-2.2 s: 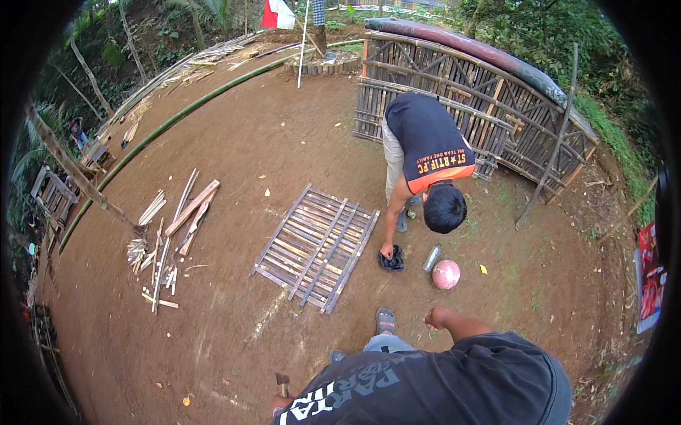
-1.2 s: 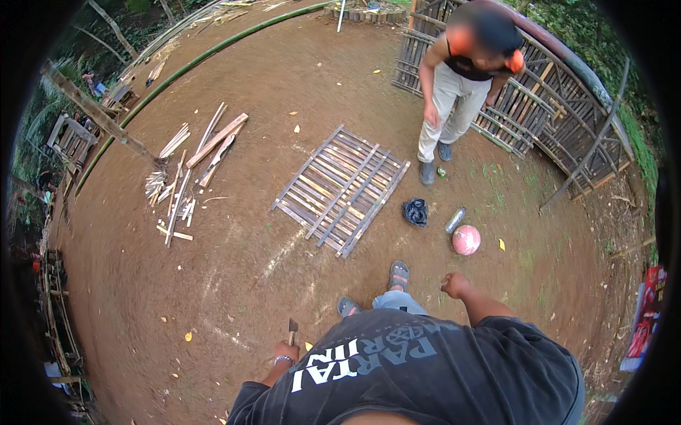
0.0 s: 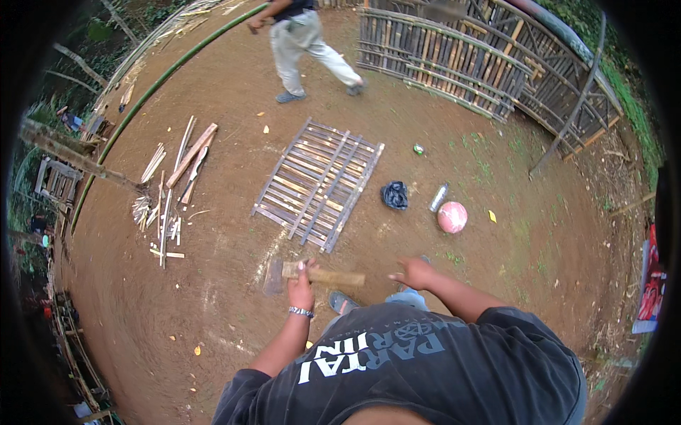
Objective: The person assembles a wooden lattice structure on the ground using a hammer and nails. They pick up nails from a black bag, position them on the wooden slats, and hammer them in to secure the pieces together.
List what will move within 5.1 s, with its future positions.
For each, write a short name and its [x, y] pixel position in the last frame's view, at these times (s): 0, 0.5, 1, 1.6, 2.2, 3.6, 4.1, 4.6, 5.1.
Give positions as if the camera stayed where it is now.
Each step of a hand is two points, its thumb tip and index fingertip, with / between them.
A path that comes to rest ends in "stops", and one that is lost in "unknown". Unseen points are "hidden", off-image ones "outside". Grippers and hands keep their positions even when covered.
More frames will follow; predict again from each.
wooden-handled hatchet hammer: [311, 276] [461, 265] [502, 310] [491, 261] [492, 245] [492, 218] [471, 335] [545, 197] [510, 193]
left hand: [299, 264]/[305, 258] [388, 292]/[382, 286] [343, 251]/[326, 242] [356, 249]/[358, 241] [375, 152]/[369, 152] [362, 157]/[359, 157] [483, 125]/[481, 133] [402, 170]/[395, 171] [411, 259]/[407, 270]
right hand: [390, 279]/[397, 261] [465, 283]/[467, 280] [498, 321]/[495, 326] [491, 282]/[494, 285] [488, 262]/[490, 268] [485, 241]/[486, 243] [450, 337]/[449, 339] [541, 210]/[539, 213] [515, 209]/[514, 211]

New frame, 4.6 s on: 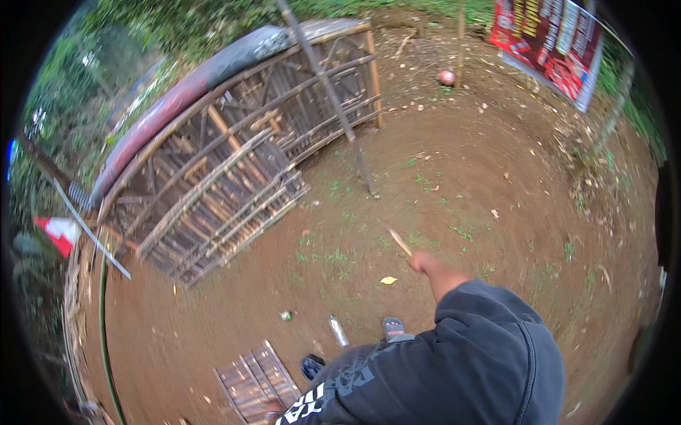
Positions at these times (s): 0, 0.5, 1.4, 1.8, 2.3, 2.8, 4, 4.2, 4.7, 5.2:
wooden-handled hatchet hammer: [401, 243] [371, 290] [334, 275] [327, 260] [243, 247] [301, 247] [202, 360] [206, 322] [216, 294] [225, 269]
left hand: [287, 392]/[285, 391] outside [278, 411]/[285, 413] [320, 418]/[327, 421] [270, 373]/[276, 377] [319, 386]/[320, 386] [213, 365]/[214, 352] [195, 347]/[206, 331] [334, 369]/[346, 371] [243, 350]/[253, 357]
right hand: [411, 263]/[413, 262] [390, 298]/[392, 299] [352, 281]/[358, 278] [340, 260]/[344, 255] [256, 250]/[263, 247] [312, 243]/[314, 240] [218, 358]/[219, 355] [219, 317]/[218, 313] [266, 224]/[268, 221] [236, 260]/[239, 260]

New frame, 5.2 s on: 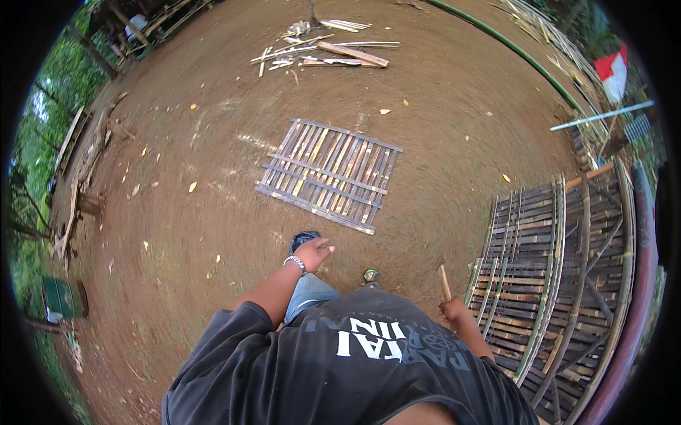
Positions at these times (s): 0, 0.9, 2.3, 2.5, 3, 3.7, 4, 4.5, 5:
wooden-handled hatchet hammer: [446, 286] [438, 307] [409, 314] [406, 303] [422, 279] [462, 279] [500, 267] [485, 198] [481, 136]
black plastic bag of nails: [303, 240] [303, 240] [312, 247] [317, 241] [292, 242] [300, 210] [339, 183] [367, 203] [377, 164]
left hand: [332, 248]/[326, 242] [307, 274]/[300, 272] [302, 257]/[299, 256] [306, 252]/[307, 249] [292, 258]/[284, 257] [293, 222]/[284, 217] [329, 190]/[316, 187] [367, 214]/[356, 216] [388, 174]/[386, 180]
right hand: [438, 308]/[438, 308] [435, 330]/[434, 329] [404, 326]/[406, 326] [402, 317]/[404, 319] [419, 299]/[424, 301] [471, 290]/[471, 296] [498, 279]/[499, 286] [504, 222]/[503, 223] [484, 158]/[483, 161]

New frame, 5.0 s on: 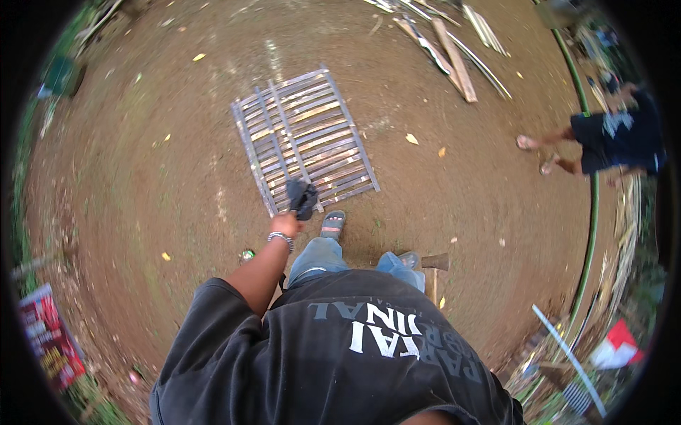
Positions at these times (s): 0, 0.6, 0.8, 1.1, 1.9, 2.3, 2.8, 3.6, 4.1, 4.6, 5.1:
wooden-handled hatchet hammer: [432, 280] [461, 241] [470, 237] [467, 250] [458, 180] [471, 204] [474, 210] [419, 180] [439, 180] [445, 180] [443, 190]
black plastic bag of nails: [301, 199] [417, 244] [427, 252] [412, 255] [412, 179] [410, 169] [410, 176] [404, 177] [414, 181] [417, 190] [417, 184]
left hand: [301, 217]/[297, 219] [418, 260]/[413, 262] [423, 265]/[420, 265] [418, 276]/[418, 273] [410, 183]/[413, 186] [395, 180]/[388, 176] [411, 199]/[414, 196] [401, 180]/[397, 179] [395, 171]/[402, 171] [404, 199]/[404, 198] [401, 167]/[397, 167]
right hand: [402, 301]/[402, 299] [430, 258]/[426, 255] [461, 263]/[455, 259] [483, 283]/[475, 279] [448, 184]/[449, 180] [463, 207]/[463, 203] [465, 214]/[466, 210] [413, 192]/[415, 188] [433, 180]/[432, 177] [436, 180]/[438, 177] [434, 191]/[437, 191]

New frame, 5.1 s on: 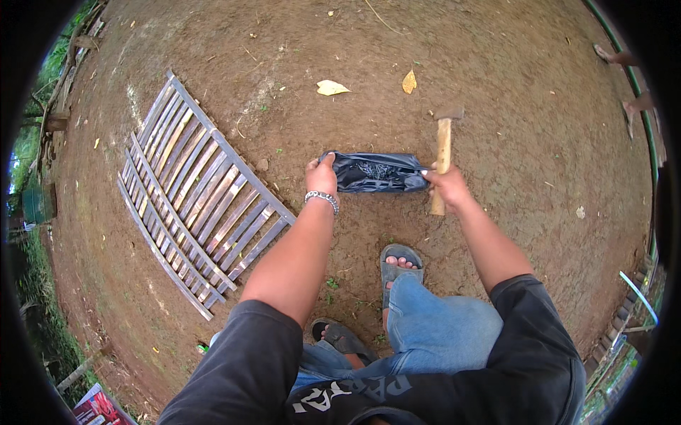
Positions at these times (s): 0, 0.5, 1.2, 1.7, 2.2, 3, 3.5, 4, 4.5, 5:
wooden-handled hatchet hammer: [443, 159] [417, 138] [446, 144] [441, 145] [459, 155] [473, 199] [433, 189] [343, 191] [301, 173] [311, 181]
black plastic bag of nails: [377, 173] [376, 179] [403, 175] [391, 164] stops
small metal nails: hidden hidden hidden hidden hidden hidden [399, 232] [339, 235] [278, 222] hidden
left hand: [325, 154]/[323, 156] [357, 176]/[328, 166] [374, 195]/[374, 197] [343, 141]/[349, 146] [387, 168]/[389, 161] [390, 159]/[391, 158] [396, 235]/[395, 232] [335, 240]/[335, 233] [278, 221]/[278, 221] [282, 224]/[280, 222]
right hand: [424, 172]/[432, 166] [399, 180]/[427, 166] [429, 151]/[428, 145] [424, 161]/[429, 155] [436, 187]/[449, 175] [448, 232]/[460, 215] [420, 234]/[426, 219] [340, 233]/[342, 217] [302, 205]/[306, 194] [309, 210]/[318, 200]

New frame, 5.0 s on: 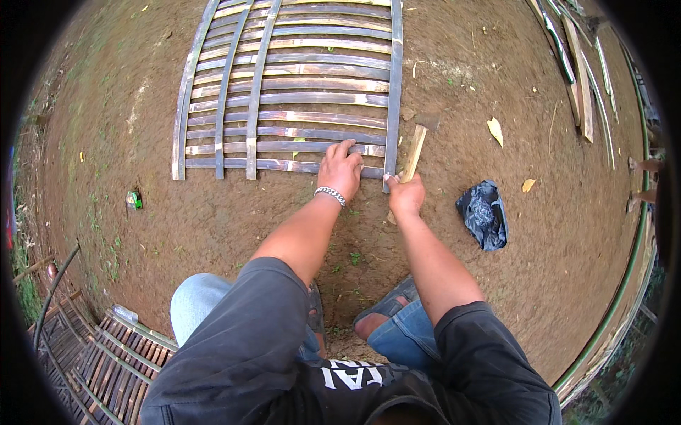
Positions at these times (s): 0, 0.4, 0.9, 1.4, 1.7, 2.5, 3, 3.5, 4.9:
wooden-handled hatchet hammer: [413, 159] [414, 159] [414, 158] [416, 158] [418, 159] [409, 157] [408, 157] [415, 161] [415, 196]
small metal nails: hidden hidden hidden hidden [364, 156] [383, 158] [390, 161] stops
left hand: [360, 166]/[359, 162] [359, 164]/[358, 160] [358, 166]/[358, 162] [356, 165]/[356, 162] [360, 157]/[359, 154] [383, 159]/[381, 157] [389, 162]/[386, 161] stops
right hand: [386, 177]/[401, 177] [387, 177]/[401, 177] [386, 177]/[401, 177] [386, 178]/[406, 178] [386, 179]/[408, 178] [384, 182]/[402, 181] [384, 182]/[402, 181] [395, 186]/[409, 182] [415, 226]/[422, 201]

